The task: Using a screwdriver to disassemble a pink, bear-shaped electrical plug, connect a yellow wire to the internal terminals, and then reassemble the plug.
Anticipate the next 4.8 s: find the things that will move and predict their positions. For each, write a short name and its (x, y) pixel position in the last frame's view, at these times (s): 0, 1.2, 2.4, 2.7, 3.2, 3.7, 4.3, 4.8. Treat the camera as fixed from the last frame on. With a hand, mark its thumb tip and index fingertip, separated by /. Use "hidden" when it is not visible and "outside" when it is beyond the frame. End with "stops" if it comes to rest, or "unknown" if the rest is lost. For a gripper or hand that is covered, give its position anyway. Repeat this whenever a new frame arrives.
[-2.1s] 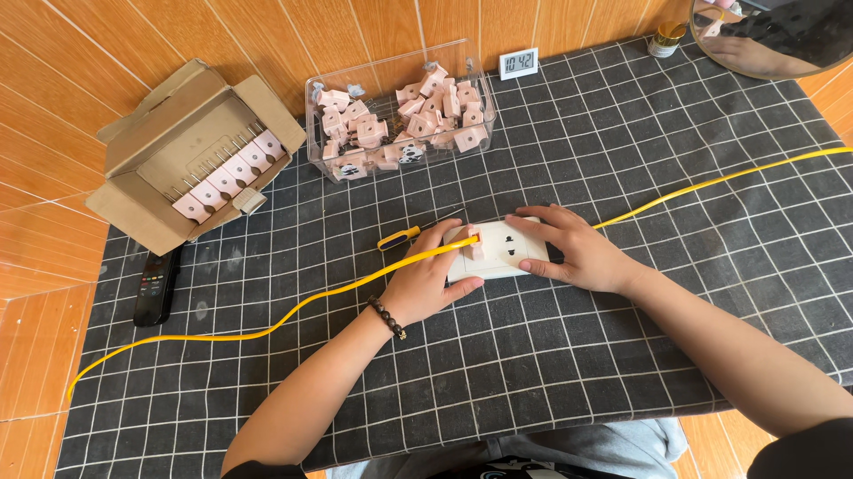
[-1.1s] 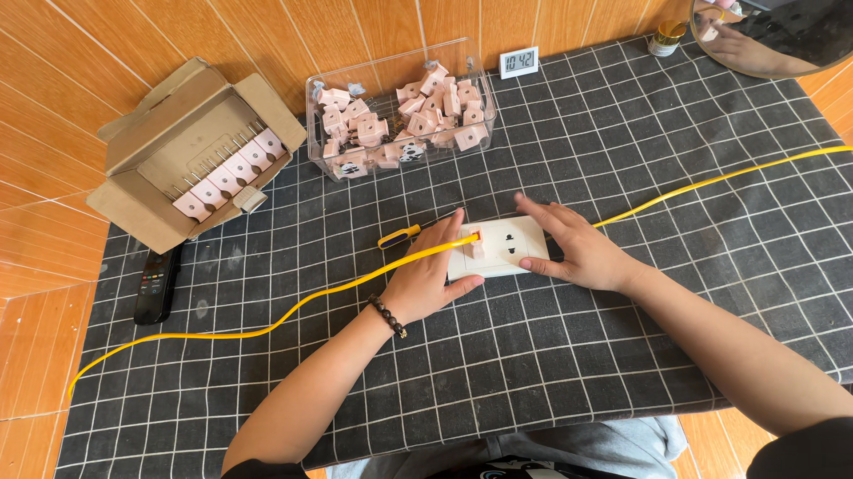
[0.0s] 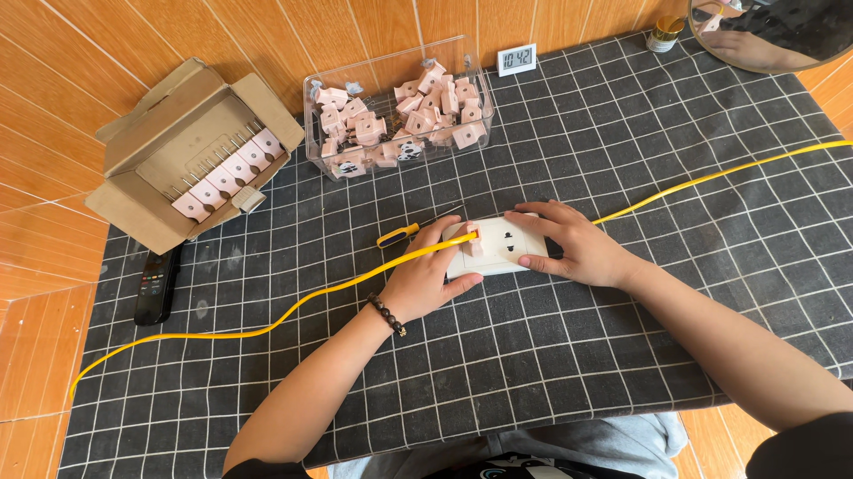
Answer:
left hand: (479, 276)/(470, 221) (480, 276)/(470, 218) (480, 276)/(470, 221) (480, 275)/(469, 216) (479, 274)/(460, 207) (480, 276)/(470, 223) (479, 276)/(469, 214) (478, 275)/(471, 222)
right hand: (517, 262)/(507, 213) (517, 262)/(508, 213) (519, 262)/(508, 214) (514, 263)/(505, 211) (519, 264)/(516, 192) (518, 262)/(507, 213) stops

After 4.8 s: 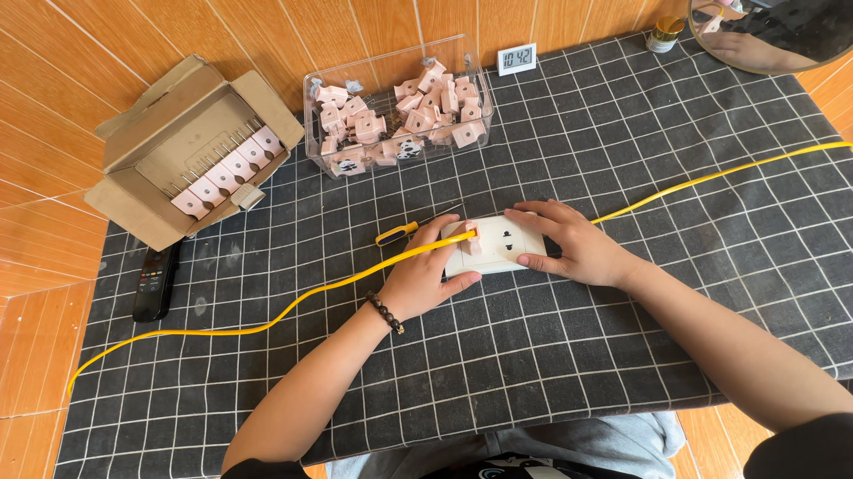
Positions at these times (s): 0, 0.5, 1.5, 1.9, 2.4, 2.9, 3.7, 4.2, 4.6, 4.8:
pink bear-shaped plug: (473, 238) (473, 238) (473, 211) (514, 235) stops
white power strip: (496, 245) (496, 245) (500, 247) (511, 246) (514, 243) (498, 244) stops
yellow plug wire: (280, 317) (280, 317) (269, 288) (308, 315) stops
left hand: (477, 273)/(470, 220) (478, 273)/(462, 207) (465, 212)/(472, 199) (525, 244)/(517, 222) (519, 241)/(511, 223) (484, 271)/(482, 219) (484, 270)/(486, 213) (486, 270)/(481, 205) (484, 270)/(486, 210) (485, 271)/(482, 205)

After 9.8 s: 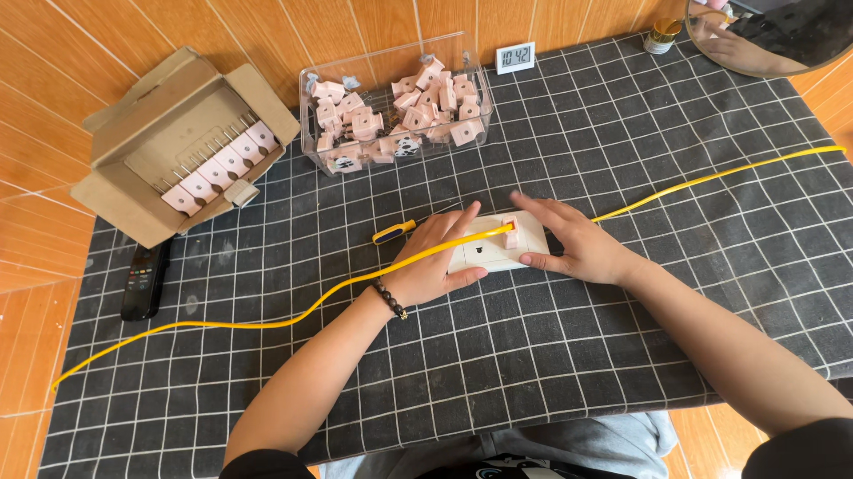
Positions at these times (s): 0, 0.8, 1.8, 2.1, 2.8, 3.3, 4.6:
pink bear-shaped plug: (512, 233) (512, 233) (493, 262) (482, 223) (481, 223) (535, 180) (522, 204)
white power strip: (498, 242) (498, 242) (520, 215) (611, 132) (628, 134) stops
yellow plug wire: (295, 319) (295, 319) (284, 363) (279, 330) (276, 320) (301, 291) (303, 310)
yellow and blue screwdriver: (404, 228) (404, 228) (404, 228) (404, 228) (404, 228) (404, 228) (459, 235)
left hand: (481, 271)/(482, 207) (483, 270)/(487, 209) (490, 294)/(510, 283) (492, 267)/(498, 227) (498, 275)/(503, 238) (457, 247)/(464, 239) (450, 244)/(461, 229)
right hand: (520, 262)/(512, 198) (518, 260)/(508, 207) (539, 254)/(549, 188) (608, 160)/(653, 118) (498, 214)/(475, 245) (549, 173)/(520, 177) (539, 198)/(505, 191)

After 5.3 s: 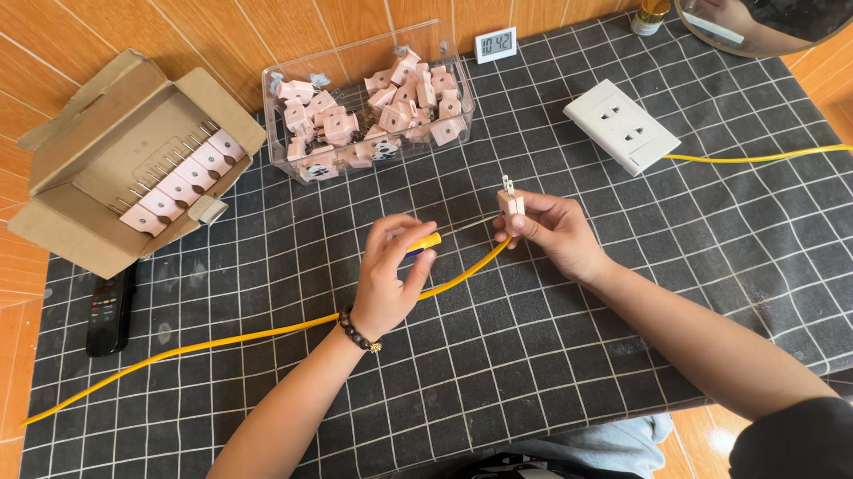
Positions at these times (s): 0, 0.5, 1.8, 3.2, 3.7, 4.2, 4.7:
pink bear-shaped plug: (512, 208) (512, 207) (505, 218) (503, 215) (504, 216) (518, 211) (538, 198)
yellow and blue screwdriver: (432, 239) (429, 239) (424, 241) (428, 237) (427, 243) (425, 239) (437, 257)
left hand: (430, 248)/(436, 226) (422, 243)/(433, 220) (422, 247)/(426, 219) (419, 235)/(427, 225) (416, 236)/(430, 235) (412, 233)/(422, 227) (449, 258)/(444, 240)
right hand: (510, 219)/(497, 195) (512, 218)/(499, 193) (499, 232)/(488, 208) (496, 229)/(488, 209) (495, 229)/(488, 210) (496, 223)/(493, 210) (512, 200)/(516, 183)

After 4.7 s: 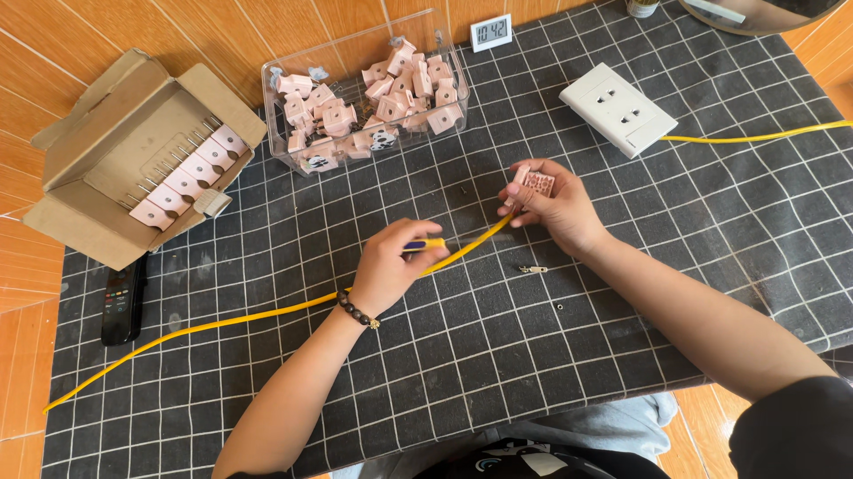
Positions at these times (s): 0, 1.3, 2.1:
pink bear-shaped plug: (533, 184) (501, 162) (501, 162)
yellow and blue screwdriver: (435, 243) (450, 269) (439, 241)
left hand: (446, 245)/(442, 226) (447, 259)/(450, 251) (442, 248)/(447, 231)
right hand: (508, 185)/(512, 169) (531, 169)/(519, 154) (516, 189)/(511, 189)

